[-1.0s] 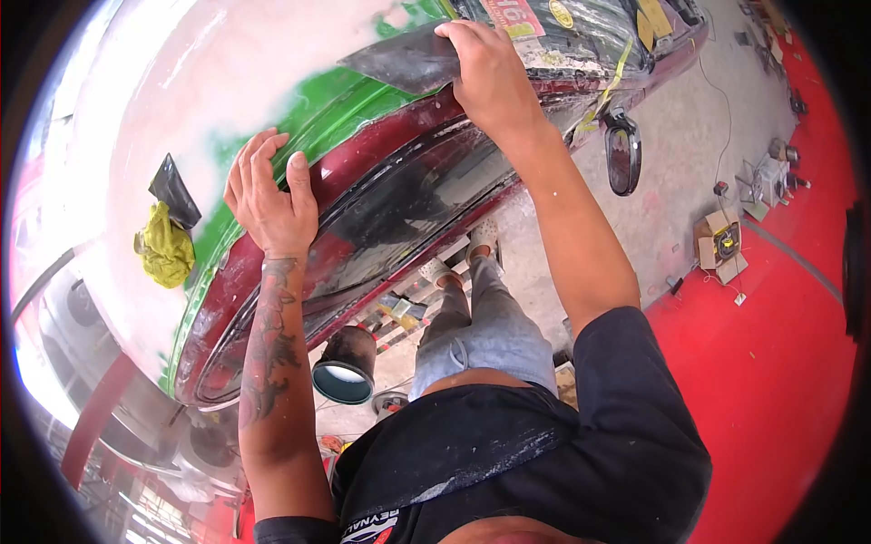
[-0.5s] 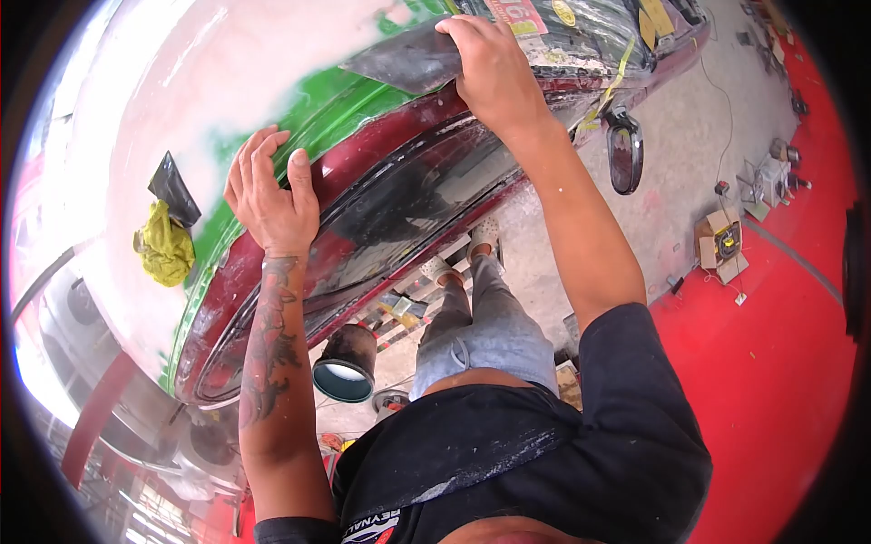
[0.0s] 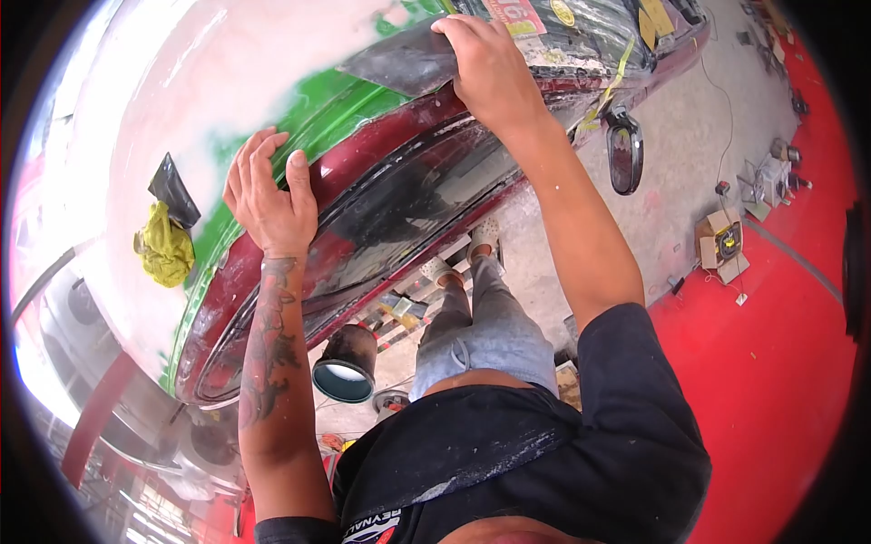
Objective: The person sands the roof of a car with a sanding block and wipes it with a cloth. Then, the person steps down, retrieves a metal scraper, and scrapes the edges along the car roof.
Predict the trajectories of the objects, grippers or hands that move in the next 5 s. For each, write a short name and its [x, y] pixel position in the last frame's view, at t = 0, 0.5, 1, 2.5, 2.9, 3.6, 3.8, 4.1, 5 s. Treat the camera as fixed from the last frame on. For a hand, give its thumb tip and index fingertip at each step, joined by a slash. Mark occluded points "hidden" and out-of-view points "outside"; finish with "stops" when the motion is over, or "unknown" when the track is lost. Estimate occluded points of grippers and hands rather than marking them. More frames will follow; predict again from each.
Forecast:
large dark gray metal scraper: [403, 60] [402, 55] [400, 54] [403, 69] [534, 23] [455, 211] [533, 203] [556, 211] [503, 345]
right hand: [457, 49]/[440, 27] [458, 45]/[441, 25] [457, 52]/[438, 24] [460, 61]/[444, 33] [513, 28]/[506, 21] [462, 240]/[456, 214] [535, 218]/[534, 208] [558, 222]/[557, 218] [504, 352]/[502, 351]

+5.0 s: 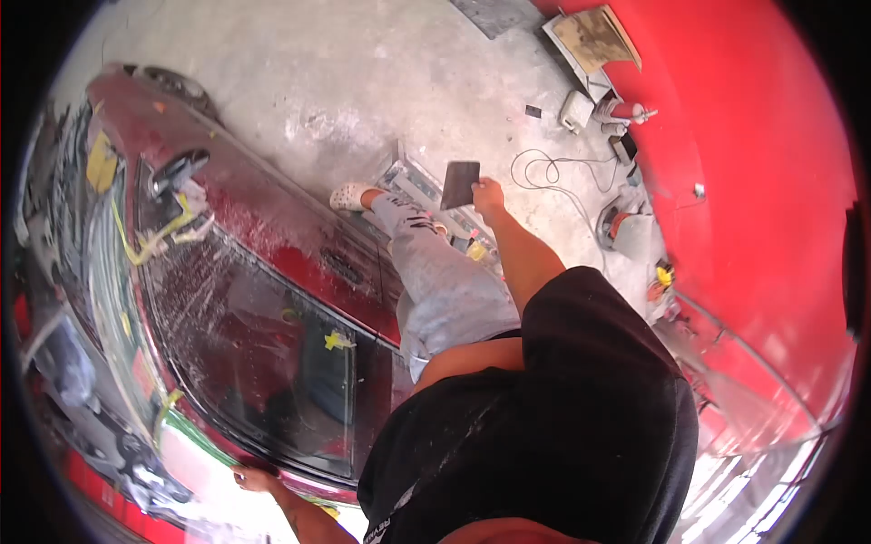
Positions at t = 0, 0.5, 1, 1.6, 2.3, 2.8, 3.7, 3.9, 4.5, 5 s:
large dark gray metal scraper: [460, 184] [466, 218] [431, 206] hidden hidden hidden hidden hidden hidden hidden
yellow cloth: [310, 513] [310, 513] [310, 513] [310, 513] [306, 508] [269, 520] [224, 476] [249, 488] stops
small black sandpaper piece: [290, 500] [290, 500] [290, 500] [290, 500] [290, 500] [252, 502] [163, 323] [166, 411] [172, 420] [173, 420]
left hand: [227, 467]/[231, 471] [235, 427]/[223, 429] [267, 440]/[244, 458] [280, 503]/[273, 520] [302, 506]/[305, 513] [263, 520]/[260, 525] [218, 472]/[222, 481] [248, 489]/[259, 503] stops
right hand: [469, 183]/[471, 182] [480, 222]/[478, 219] [439, 216]/[442, 212] [413, 195]/[412, 189] [281, 505]/[273, 500] [251, 512]/[239, 498] [152, 330]/[151, 331] [165, 413]/[161, 413] [175, 427]/[174, 424] [174, 425]/[171, 424]

